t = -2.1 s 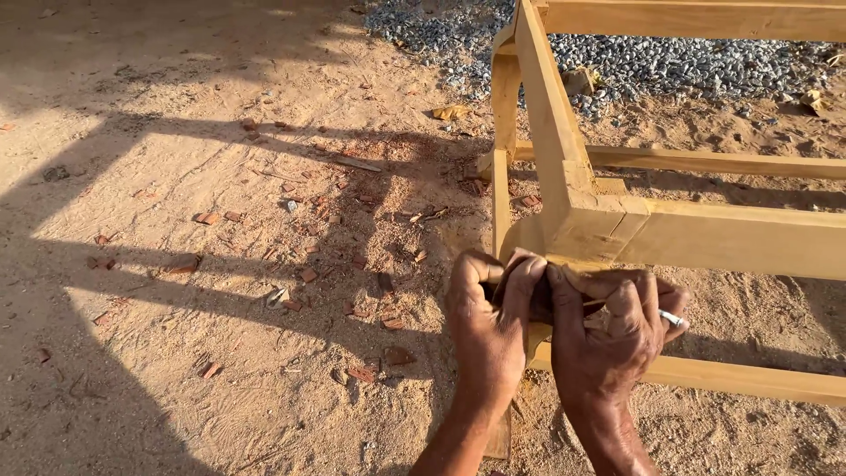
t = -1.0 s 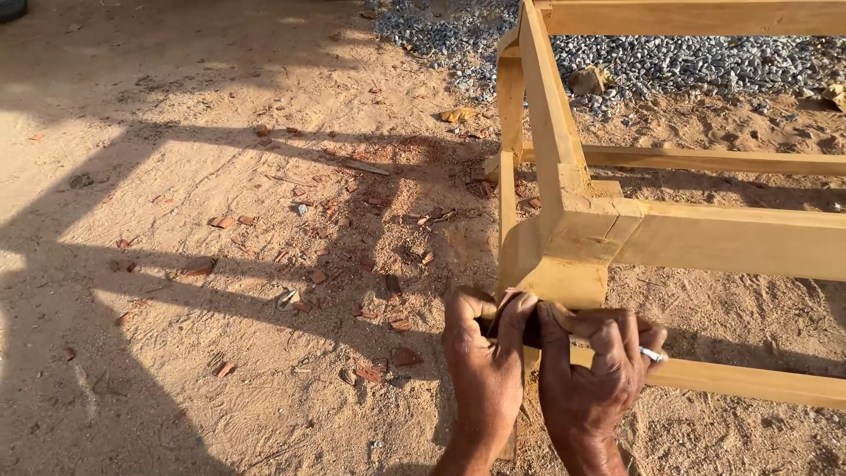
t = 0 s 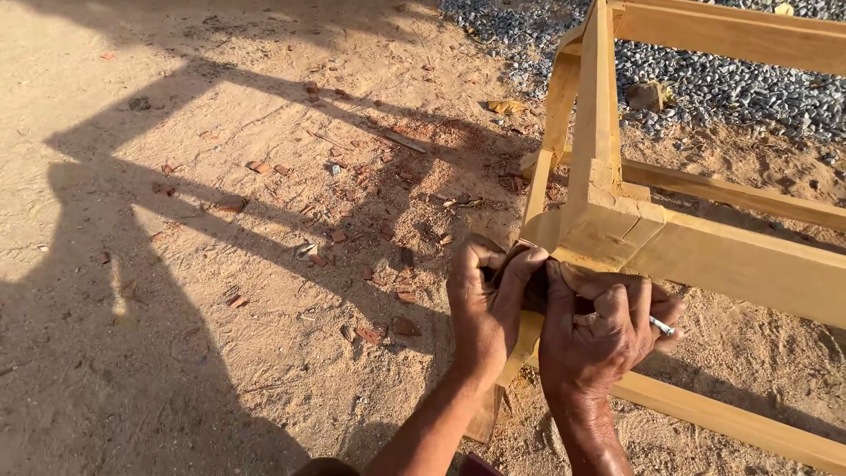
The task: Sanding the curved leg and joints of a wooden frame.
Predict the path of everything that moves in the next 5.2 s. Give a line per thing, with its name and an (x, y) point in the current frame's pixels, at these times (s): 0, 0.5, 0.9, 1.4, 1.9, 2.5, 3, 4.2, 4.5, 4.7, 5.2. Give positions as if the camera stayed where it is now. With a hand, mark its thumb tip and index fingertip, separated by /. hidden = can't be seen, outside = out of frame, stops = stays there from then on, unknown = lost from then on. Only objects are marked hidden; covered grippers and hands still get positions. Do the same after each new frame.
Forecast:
dark red folded sandpaper: (537, 287) (514, 309) (507, 311) (526, 293) (539, 296) (544, 298) (542, 311) (414, 306) (413, 298) (396, 293) (401, 301)
left hand: (532, 260)/(506, 276) (513, 291)/(490, 296) (499, 295)/(483, 295) (517, 267)/(482, 269) (536, 268)/(501, 283) (538, 265)/(508, 281) (541, 281)/(506, 296) (403, 293)/(398, 307) (397, 289)/(392, 304) (376, 289)/(378, 301) (379, 287)/(380, 301)
right hand: (554, 275)/(576, 293) (533, 302)/(546, 318) (526, 319)/(531, 322) (546, 288)/(551, 290) (554, 289)/(568, 302) (558, 289)/(575, 297) (556, 300)/(568, 310) (540, 342)/(573, 302) (452, 325)/(465, 260) (419, 354)/(419, 293) (550, 330)/(628, 291)

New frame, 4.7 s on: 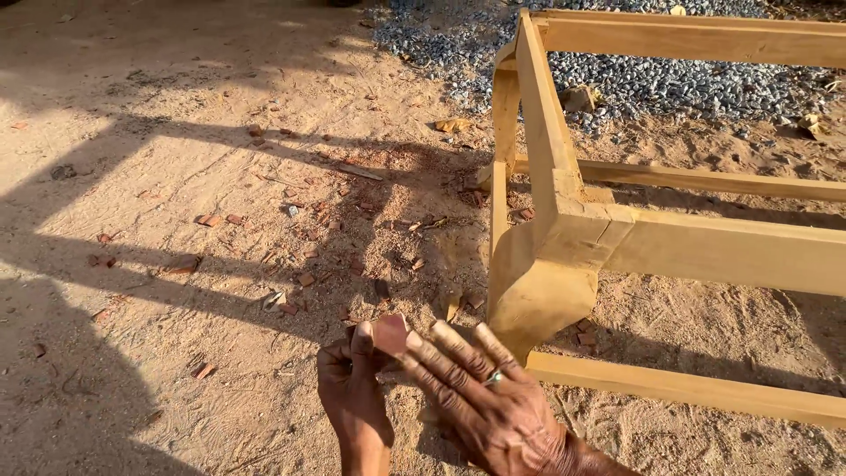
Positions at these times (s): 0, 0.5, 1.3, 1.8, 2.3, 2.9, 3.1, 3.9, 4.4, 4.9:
dark red folded sandpaper: (387, 336) (393, 343) (384, 346) (394, 344) (395, 348) (527, 342) (534, 331) (527, 315) (529, 315) (513, 313)
left hand: (365, 336)/(369, 348) (368, 333)/(371, 347) (357, 334)/(358, 352) (365, 330)/(373, 346) (369, 338)/(375, 354) (520, 320)/(507, 325) (520, 307)/(504, 316) (516, 294)/(500, 308) (513, 290)/(496, 307) (502, 290)/(488, 301)
right hand: (427, 403)/(417, 336) (564, 355)/(635, 300) (504, 350)/(454, 297) (607, 376)/(620, 308) (468, 416)/(457, 371) (545, 346)/(547, 335) (552, 328)/(570, 313) (536, 301)/(552, 307) (532, 297)/(553, 306) (526, 298)/(545, 309)

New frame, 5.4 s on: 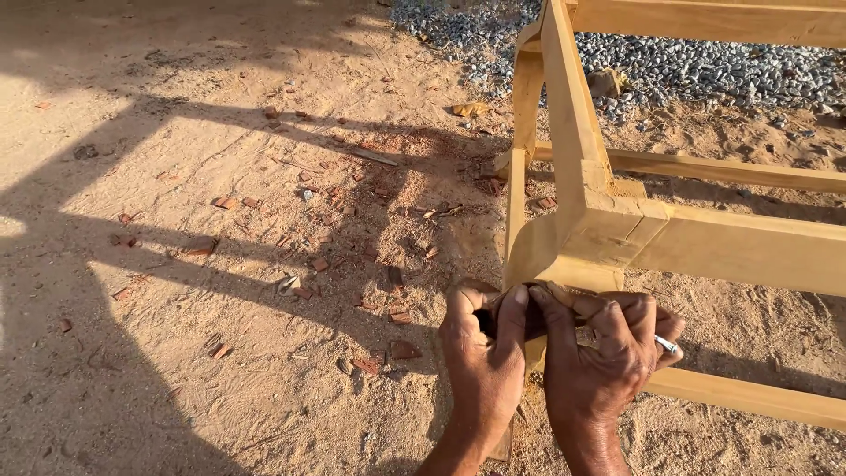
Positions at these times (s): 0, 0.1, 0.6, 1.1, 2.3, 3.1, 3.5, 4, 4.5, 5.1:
dark red folded sandpaper: (531, 315) (521, 288) (524, 300) (521, 315) (529, 300) (496, 304) (491, 313) (492, 298) (487, 297) (482, 292)
left hand: (516, 282)/(502, 296) (509, 268)/(493, 283) (506, 274)/(491, 291) (504, 289)/(494, 299) (517, 270)/(494, 281) (489, 287)/(461, 289) (487, 293)/(461, 300) (483, 285)/(462, 293) (473, 285)/(451, 294) (459, 269)/(444, 280)
right hand: (539, 290)/(559, 289) (536, 275)/(552, 274) (530, 280)/(547, 283) (527, 299)/(546, 297) (543, 286)/(562, 304) (515, 304)/(527, 312) (518, 307)/(535, 316) (515, 303)/(532, 322) (513, 288)/(530, 311) (498, 278)/(518, 289)

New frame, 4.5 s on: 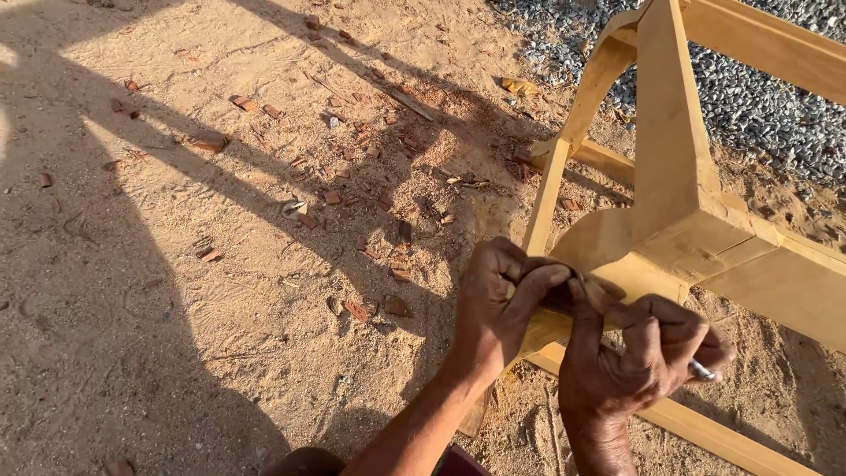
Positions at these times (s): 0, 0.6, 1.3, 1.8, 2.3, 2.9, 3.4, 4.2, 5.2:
dark red folded sandpaper: (559, 291) (559, 285) (552, 282) (546, 302) (546, 316) (562, 306) (558, 314) (576, 334) (616, 320)
left hand: (554, 275)/(526, 278) (547, 255)/(524, 261) (536, 266)/(515, 277) (536, 280)/(520, 290) (529, 301)/(509, 310) (551, 307)/(523, 303) (565, 304)/(530, 302) (574, 320)/(544, 306) (643, 331)/(577, 247)
right hand: (583, 289)/(598, 317) (574, 275)/(596, 291) (569, 278)/(592, 302) (575, 291)/(589, 303) (563, 314)/(581, 320) (583, 316)/(593, 332) (576, 324)/(594, 333) (588, 340)/(607, 360) (615, 333)/(637, 359)

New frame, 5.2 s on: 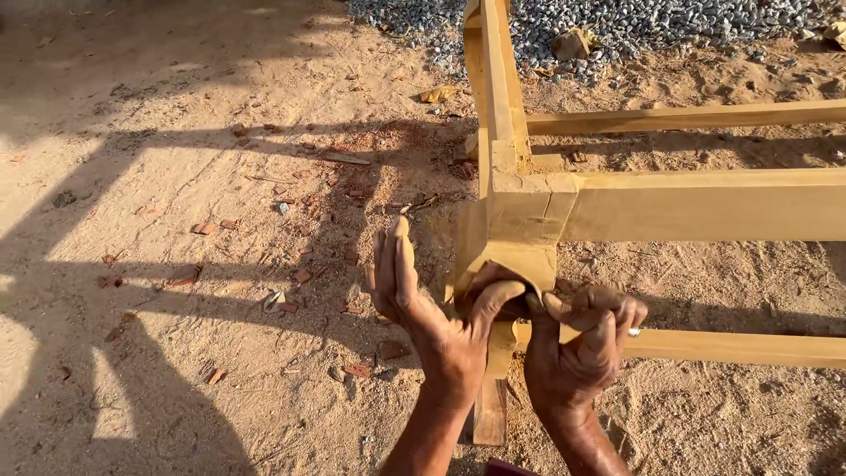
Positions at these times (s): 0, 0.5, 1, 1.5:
dark red folded sandpaper: (506, 291) (518, 316) (545, 293) (538, 313)
left hand: (521, 294)/(415, 255) (522, 314)/(409, 258) (541, 301)/(411, 240) (539, 316)/(421, 259)
right hand: (533, 296)/(552, 313) (544, 319)/(558, 317) (569, 302)/(596, 316) (574, 313)/(597, 319)

